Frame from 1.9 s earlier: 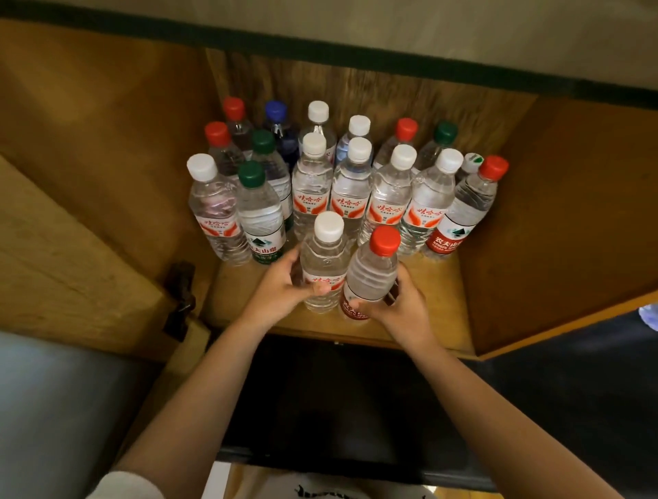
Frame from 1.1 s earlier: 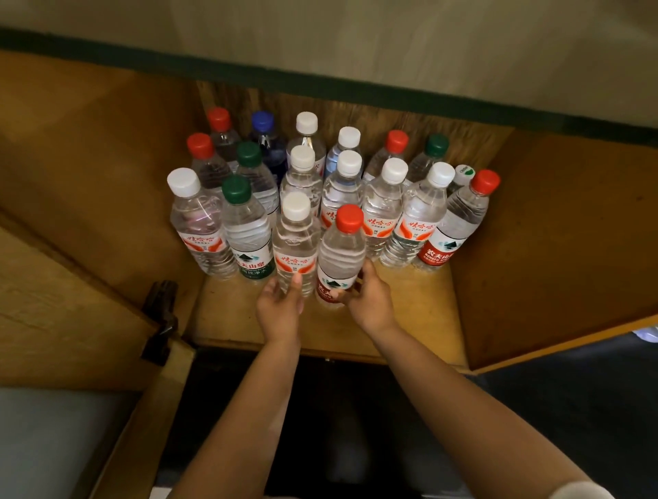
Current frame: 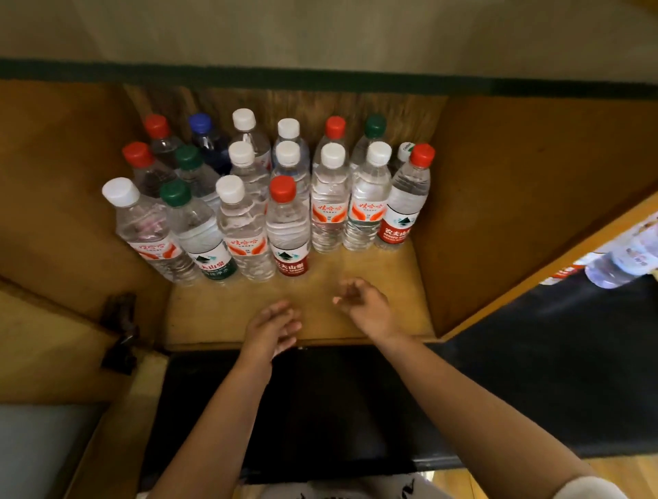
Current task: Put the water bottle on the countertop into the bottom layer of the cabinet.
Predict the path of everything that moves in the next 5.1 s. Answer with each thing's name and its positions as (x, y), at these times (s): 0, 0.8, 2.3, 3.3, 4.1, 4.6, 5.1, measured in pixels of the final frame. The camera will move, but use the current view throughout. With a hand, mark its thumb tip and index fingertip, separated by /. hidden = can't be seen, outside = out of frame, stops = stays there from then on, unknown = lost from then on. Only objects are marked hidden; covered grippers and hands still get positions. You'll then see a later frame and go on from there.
white-capped water bottle with red and white label: hidden (511, 223) (573, 309) (404, 342) (349, 267) (343, 269) (331, 231)
blue-capped tinted water bottle: hidden outside outside (471, 360) (400, 280) (392, 276) (374, 234)
left hand: (294, 310)/(292, 301) (544, 314)/(527, 286) (583, 341)/(563, 280) (433, 377)/(391, 314) (373, 295)/(334, 246) (332, 287)/(348, 292) (324, 246)/(338, 251)
right hand: (332, 300)/(337, 284) (615, 317)/(613, 301) (628, 340)/(623, 297) (444, 395)/(443, 331) (375, 316)/(396, 262) (374, 313)/(389, 274) (358, 273)/(372, 239)

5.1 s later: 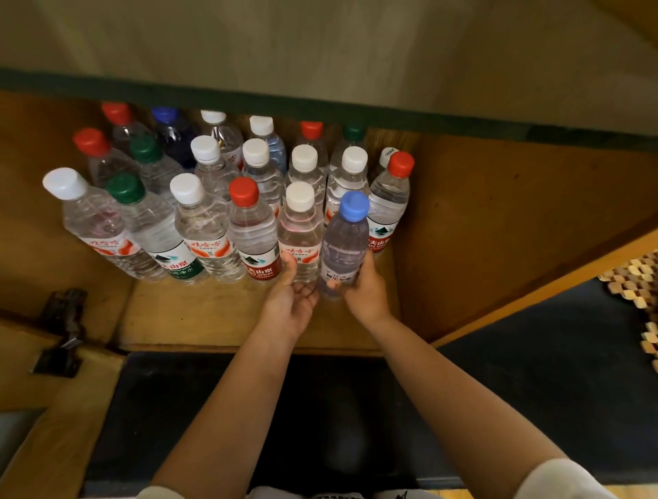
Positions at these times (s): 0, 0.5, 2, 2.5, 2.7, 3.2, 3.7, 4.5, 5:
red-capped water bottle: (574, 260) (574, 260) (574, 260) (574, 263) (564, 278) (550, 359) (361, 422) (217, 321) (191, 358)
white-capped water bottle with red and white label: (614, 245) (614, 245) (614, 245) (610, 244) (615, 256) (613, 317) (498, 410) (390, 247) (389, 245)
left hand: (292, 252)/(309, 257) (296, 249)/(311, 254) (608, 279)/(568, 230) (616, 267)/(601, 231) (607, 282)/(584, 244) (599, 376)/(580, 325) (392, 431)/(371, 382) (238, 332)/(212, 284) (185, 374)/(173, 302)
right hand: (327, 282)/(345, 247) (331, 267)/(349, 236) (620, 268)/(643, 246) (606, 242)/(634, 214) (604, 257)/(642, 234) (608, 324)/(626, 287) (495, 432)/(504, 369) (379, 237)/(407, 209) (384, 226)/(413, 194)

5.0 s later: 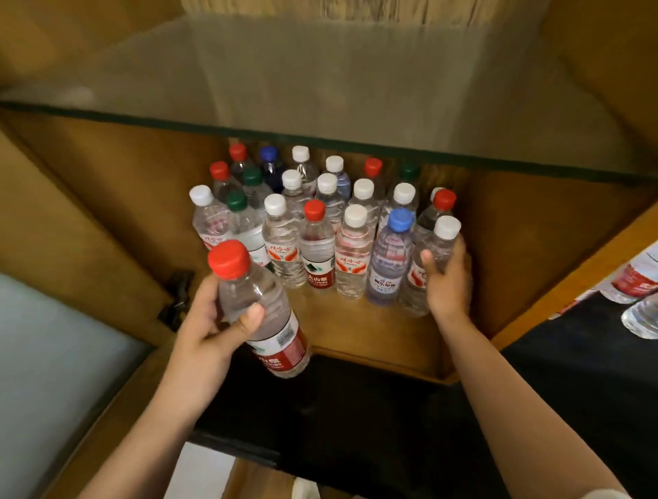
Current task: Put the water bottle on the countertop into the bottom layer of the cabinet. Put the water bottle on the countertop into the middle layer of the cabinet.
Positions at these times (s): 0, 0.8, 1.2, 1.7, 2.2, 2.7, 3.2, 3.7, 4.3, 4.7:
red-capped water bottle: (261, 312) (190, 298) hidden hidden outside outside outside outside outside outside
left hand: (259, 312)/(258, 268) (210, 288)/(212, 220) unknown
right hand: (425, 250)/(454, 226) (412, 260)/(465, 230) (387, 268)/(388, 232) outside outside outside outside outside outside (378, 92)/(353, 66)

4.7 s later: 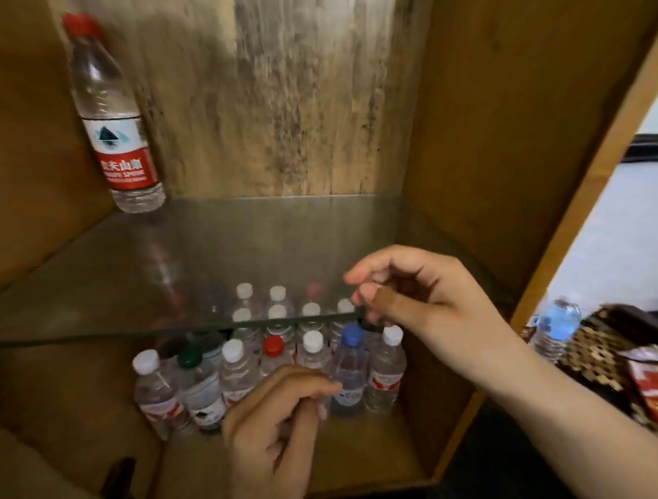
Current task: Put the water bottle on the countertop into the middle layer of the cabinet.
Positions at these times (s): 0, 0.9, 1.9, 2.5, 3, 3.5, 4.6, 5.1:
red-capped water bottle: hidden (499, 334) (509, 356) (518, 486) (342, 479) (52, 193) (169, 134) (175, 130)
white-capped water bottle with blue label: (555, 329) (555, 329) (555, 358) (558, 466) (427, 472) (325, 197) (274, 141) (261, 134)
left hand: (316, 384)/(346, 389) (511, 366)/(479, 339) (520, 369)/(487, 334) outside/(501, 443) outside/(338, 415) (96, 132)/(108, 82) (215, 143)/(167, 105) (224, 211)/(184, 178)
right hand: (355, 291)/(341, 283) (565, 362)/(563, 351) (542, 373)/(555, 348) (541, 494)/(551, 454) outside/(407, 458) (298, 292)/(290, 215) (260, 194)/(260, 156) (254, 199)/(260, 162)

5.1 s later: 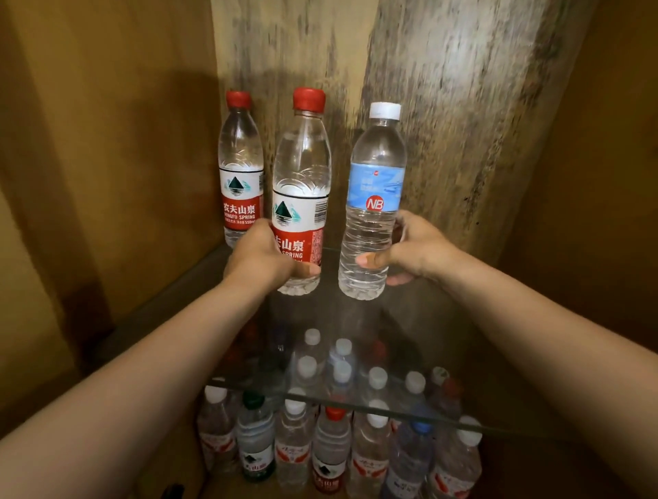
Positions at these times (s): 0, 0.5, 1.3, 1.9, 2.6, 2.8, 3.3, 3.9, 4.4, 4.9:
red-capped water bottle: (300, 193) (294, 182) (283, 173) stops
white-capped water bottle with blue label: (372, 203) (338, 188) (326, 182) (324, 182) (325, 194) stops
white-capped water bottle with red and white label: (595, 424) (595, 424) (595, 424) (595, 424) (595, 424) (595, 424) (595, 424) (595, 424) (606, 424) (635, 474)
red-capped water bottle: (652, 432) (652, 432) (652, 432) (652, 432) (652, 432) (652, 432) (652, 432) (652, 432) (656, 439) outside
left hand: (323, 268)/(291, 230) (317, 239)/(276, 210) (299, 226)/(254, 201) (298, 224)/(258, 201) (515, 392)/(540, 389) outside outside (638, 461)/(594, 436) (634, 433)/(591, 412) outside/(616, 446)
right hand: (354, 262)/(365, 226) (315, 234)/(334, 208) (303, 223)/(332, 200) (299, 241)/(342, 192) (543, 410)/(523, 378) outside outside outside (637, 437)/(644, 417) outside

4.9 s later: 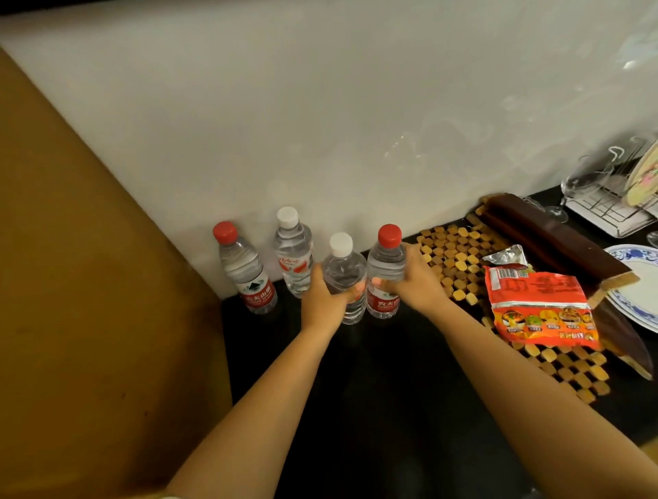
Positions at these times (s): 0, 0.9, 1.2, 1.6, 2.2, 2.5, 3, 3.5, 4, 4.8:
white-capped water bottle with red and white label: (344, 279) hidden hidden hidden hidden hidden hidden outside hidden hidden
red-capped water bottle: (386, 273) hidden hidden hidden hidden hidden hidden hidden outside outside

